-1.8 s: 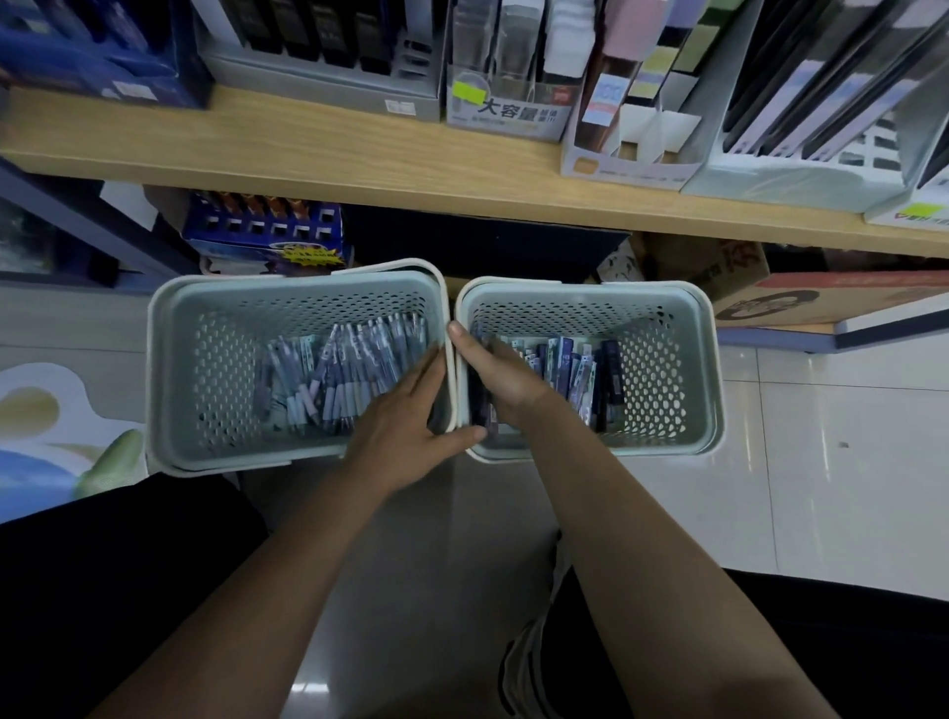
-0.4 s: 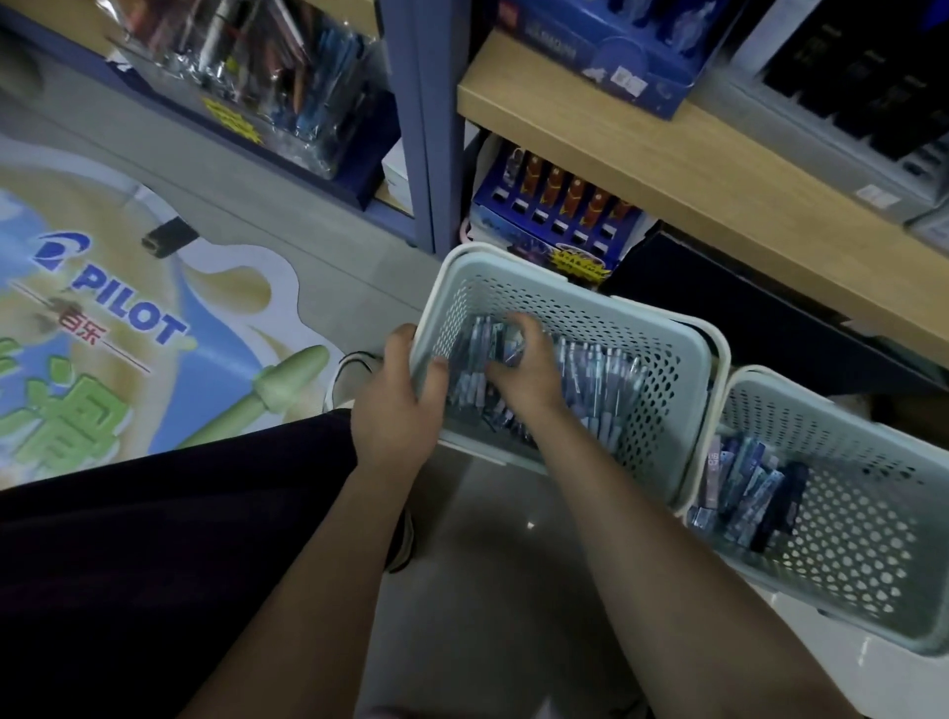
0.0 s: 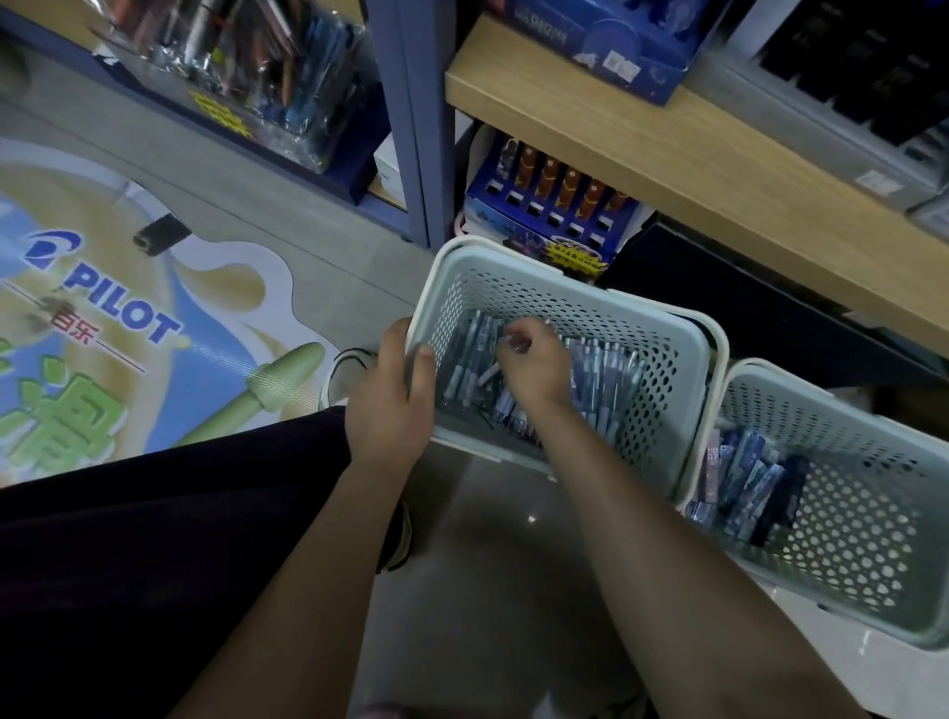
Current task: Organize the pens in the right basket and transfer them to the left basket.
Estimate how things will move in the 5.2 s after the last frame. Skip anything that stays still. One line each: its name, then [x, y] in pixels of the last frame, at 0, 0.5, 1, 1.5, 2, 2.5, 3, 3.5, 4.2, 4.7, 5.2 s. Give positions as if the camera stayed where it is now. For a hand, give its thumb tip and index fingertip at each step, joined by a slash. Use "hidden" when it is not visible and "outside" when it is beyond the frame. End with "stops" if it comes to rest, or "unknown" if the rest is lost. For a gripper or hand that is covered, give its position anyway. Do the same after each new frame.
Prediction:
bunch of pastel pens: hidden hidden hidden hidden hidden hidden [471, 362] [489, 361] [667, 394] [657, 419] [656, 417]
blue pencil lead case: hidden hidden hidden hidden hidden hidden hidden hidden hidden [692, 449] [714, 464]
left hand: [418, 347]/[410, 322] [424, 346]/[412, 321] [416, 344]/[414, 322] [417, 343]/[413, 319] [418, 341]/[415, 320] [416, 344]/[415, 324] [418, 343]/[416, 319] [426, 346]/[410, 320] [686, 459]/[670, 397] [700, 427]/[666, 406] [738, 423]/[640, 377]
right hand: [503, 339]/[506, 330] [482, 343]/[493, 328] [461, 348]/[500, 314] [452, 342]/[504, 325] [448, 347]/[499, 332] [454, 357]/[487, 347] [455, 345]/[477, 349] [473, 354]/[481, 353] [653, 402]/[623, 386] [723, 412]/[669, 402] [733, 424]/[670, 411]

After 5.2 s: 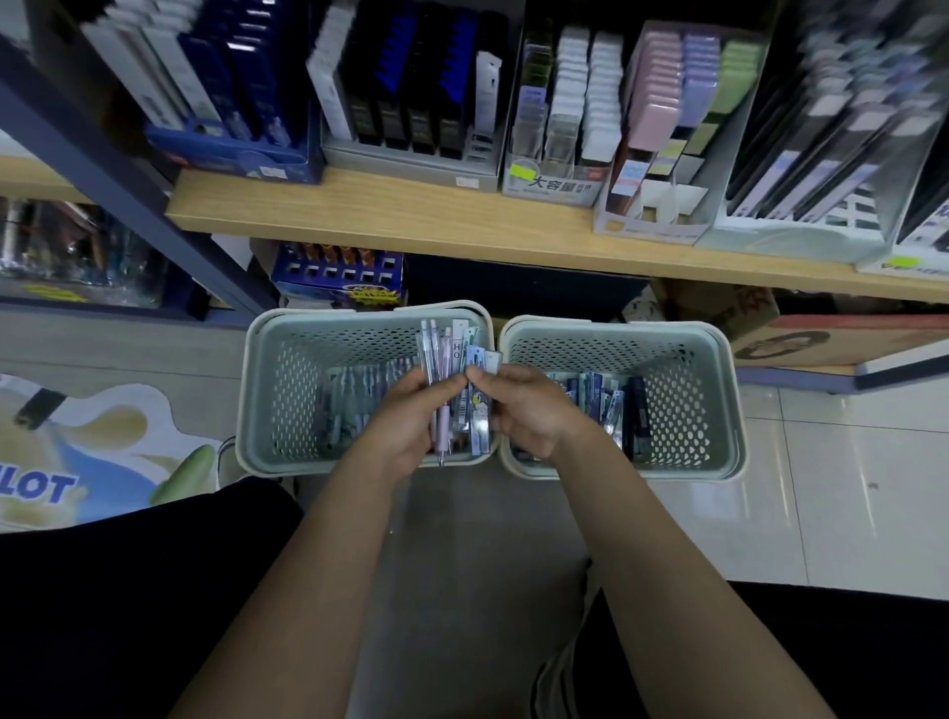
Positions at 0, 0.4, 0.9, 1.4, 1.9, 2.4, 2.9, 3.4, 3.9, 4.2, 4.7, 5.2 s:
bunch of pastel pens: [442, 385] [433, 385] [463, 365] [450, 376] [463, 388] [458, 378] [409, 387] [404, 405] hidden hidden hidden hidden
blue pencil lead case: [479, 400] [494, 389] [512, 358] [571, 366] hidden hidden hidden hidden hidden hidden hidden hidden
teal pencil lead case: [460, 371] [451, 370] [491, 362] [553, 362] hidden hidden hidden hidden hidden hidden hidden hidden
left hand: [469, 364]/[440, 363] [460, 366]/[461, 368] [486, 361]/[478, 376] [474, 370]/[466, 373] [494, 391]/[481, 390] [464, 372]/[478, 371] [292, 399]/[234, 359] [288, 421]/[232, 379] [274, 419]/[233, 382] stops
right hand: [457, 365]/[449, 377] [484, 359]/[468, 364] [498, 342]/[479, 350] [554, 341]/[544, 345] [507, 345]/[499, 368] [442, 335]/[444, 356] [391, 370]/[398, 375] [405, 384]/[407, 381] [311, 417]/[329, 416] [318, 425]/[337, 398] [317, 406]/[319, 412] [318, 397]/[322, 396]

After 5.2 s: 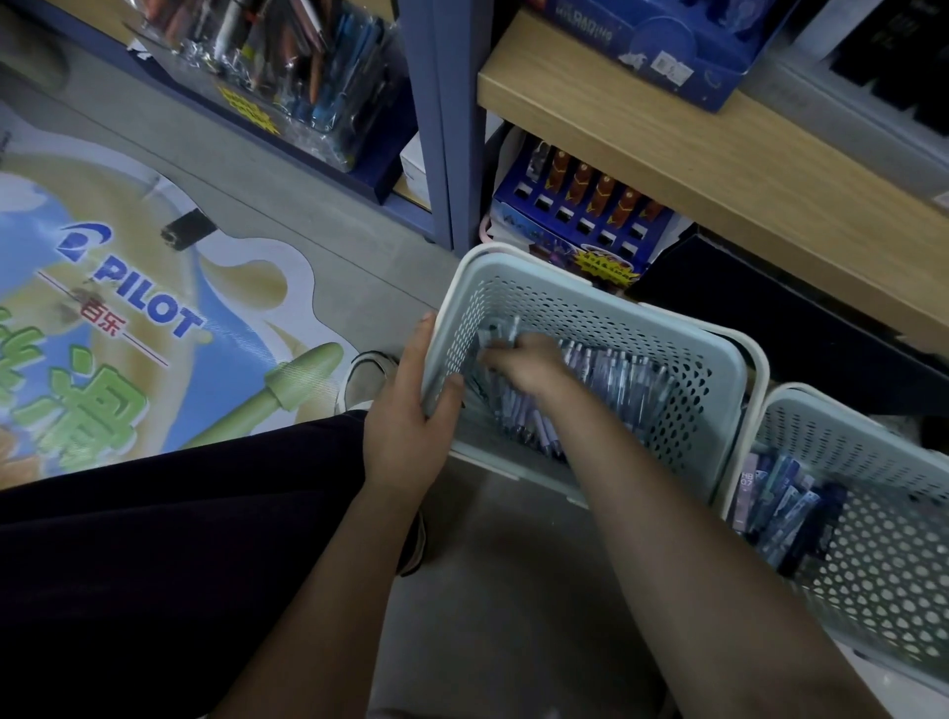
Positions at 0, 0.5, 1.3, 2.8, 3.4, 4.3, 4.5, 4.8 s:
left hand: [454, 372]/[425, 315] [460, 373]/[421, 315] [458, 371]/[419, 315] [482, 395]/[423, 318] [471, 384]/[424, 322] [439, 381]/[411, 341] stops
right hand: [483, 355]/[486, 354] [547, 358]/[569, 365] [529, 364]/[523, 357] [463, 387]/[473, 377] [511, 357]/[521, 384] [485, 406]/[478, 396] [490, 402]/[473, 368] [492, 350]/[489, 340]

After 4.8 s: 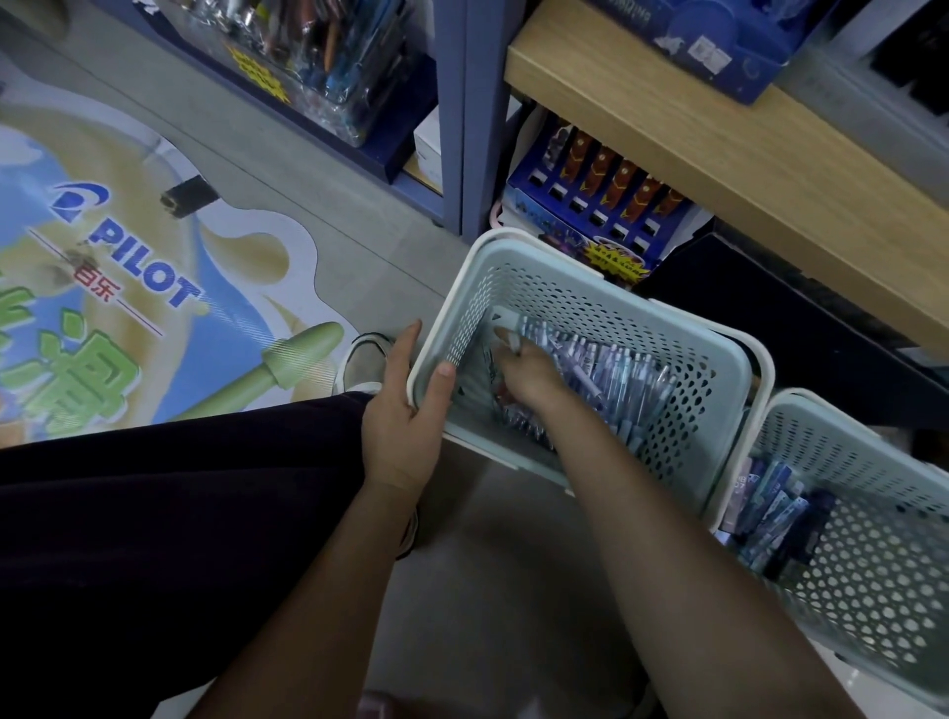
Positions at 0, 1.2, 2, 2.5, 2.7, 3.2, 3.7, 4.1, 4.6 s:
pale lilac pencil lead case: hidden hidden [558, 355] [793, 457] [905, 532] hidden hidden hidden hidden
teal patterned pencil lead case: hidden hidden [519, 356] [713, 440] [793, 496] [875, 519] [733, 499] hidden hidden
left hand: [444, 365]/[417, 323] [444, 362]/[417, 320] [473, 365]/[430, 305] [711, 436]/[725, 400] [811, 504]/[802, 432] [857, 515]/[859, 487] [742, 499]/[761, 407] [740, 501]/[765, 415] [553, 366]/[527, 291]
right hand: [495, 339]/[492, 329] [481, 335]/[487, 346] [531, 325]/[508, 325] [802, 414]/[727, 388] [888, 513]/[825, 459] [887, 515]/[847, 502] [743, 501]/[743, 483] [754, 484]/[743, 473] [636, 382]/[647, 371]

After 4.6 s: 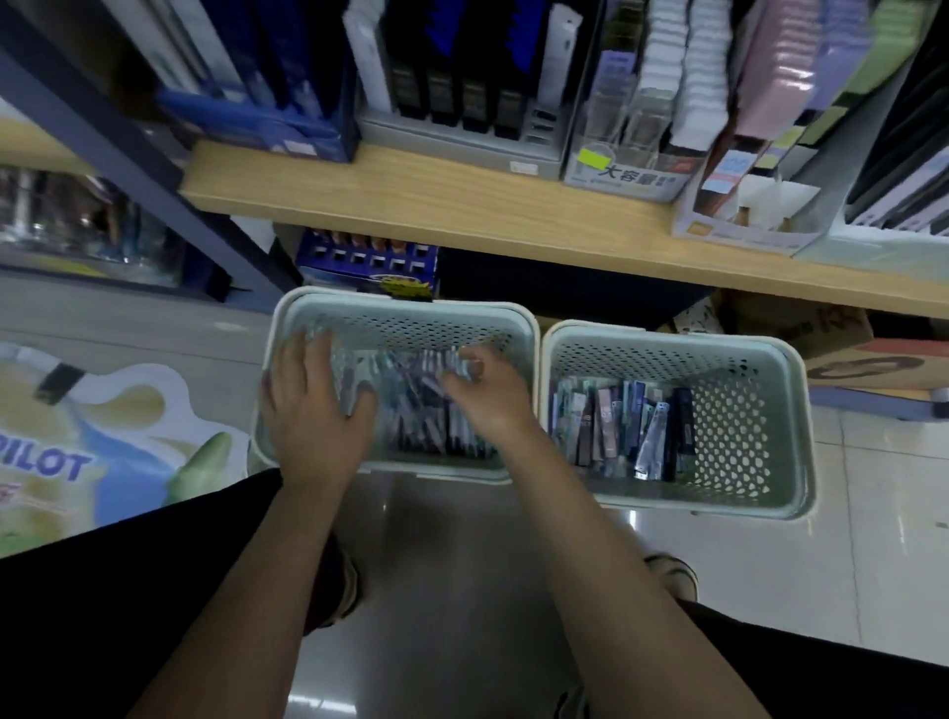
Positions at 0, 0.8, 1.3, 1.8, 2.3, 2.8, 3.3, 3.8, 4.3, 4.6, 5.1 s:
handful of clear blue pens: hidden [461, 399] [438, 387] [379, 394] [371, 394] [371, 394] [371, 394] hidden hidden hidden hidden
handful of lilac and clear pens: hidden hidden hidden hidden hidden [431, 399] [429, 389] [424, 384] [457, 389] [459, 390] [414, 393]
blue patterned pencil lead case: hidden hidden hidden hidden hidden hidden hidden [405, 388] [428, 389] [411, 389] [328, 372]
left hand: [360, 387]/[317, 339] [312, 410]/[261, 367] [335, 419]/[257, 371] [338, 414]/[262, 374] [335, 394]/[284, 356] [319, 391]/[272, 346] [324, 388]/[272, 347] [323, 387]/[272, 353] [423, 362]/[433, 375] [405, 358]/[416, 368] [331, 371]/[327, 400]
right hand: [437, 370]/[457, 357] [425, 412]/[492, 366] [409, 398]/[433, 392] [378, 396]/[396, 386] [425, 397]/[471, 383] [404, 412]/[441, 420] [383, 396]/[427, 388] [389, 389]/[393, 399] [398, 380]/[425, 381] [415, 391]/[433, 391] [389, 400]/[390, 414]

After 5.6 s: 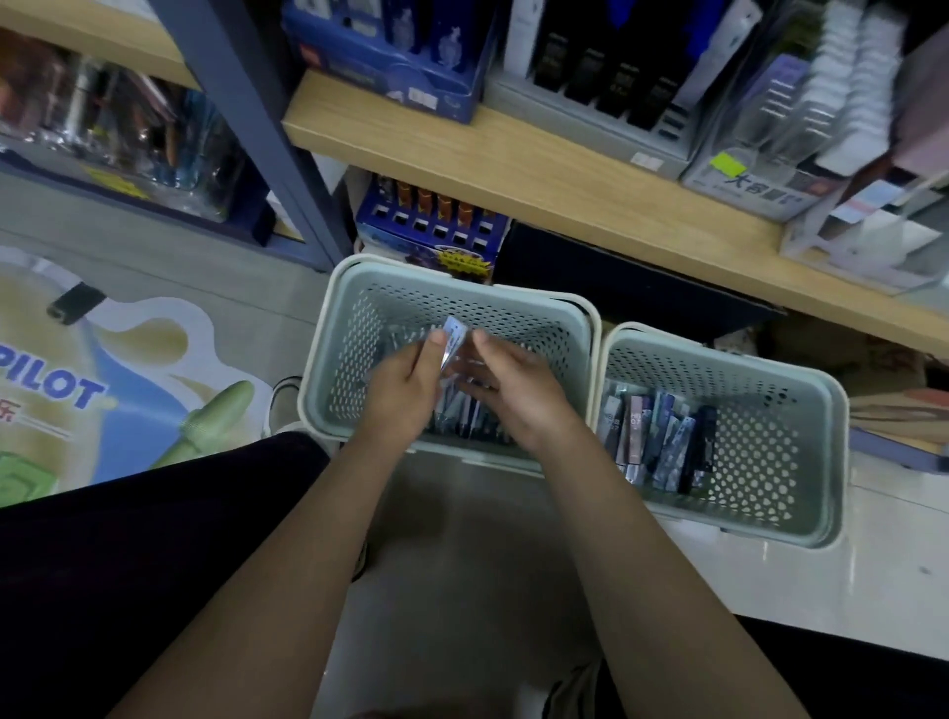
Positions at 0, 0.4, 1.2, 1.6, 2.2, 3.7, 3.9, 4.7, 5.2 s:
blue patterned pencil lead case: [448, 348] [630, 378] [641, 431] hidden hidden hidden hidden hidden hidden
left hand: [440, 330]/[456, 375] [596, 385]/[576, 343] [608, 415]/[599, 356] [400, 370]/[344, 315] [376, 365]/[321, 307] [384, 360]/[321, 306] stops
right hand: [473, 338]/[457, 346] [649, 349]/[626, 354] [649, 381]/[640, 385] [495, 355]/[494, 353] [463, 380]/[473, 393] [479, 361]/[491, 367] [474, 369]/[498, 369] [468, 363]/[508, 353] [464, 363]/[499, 352]

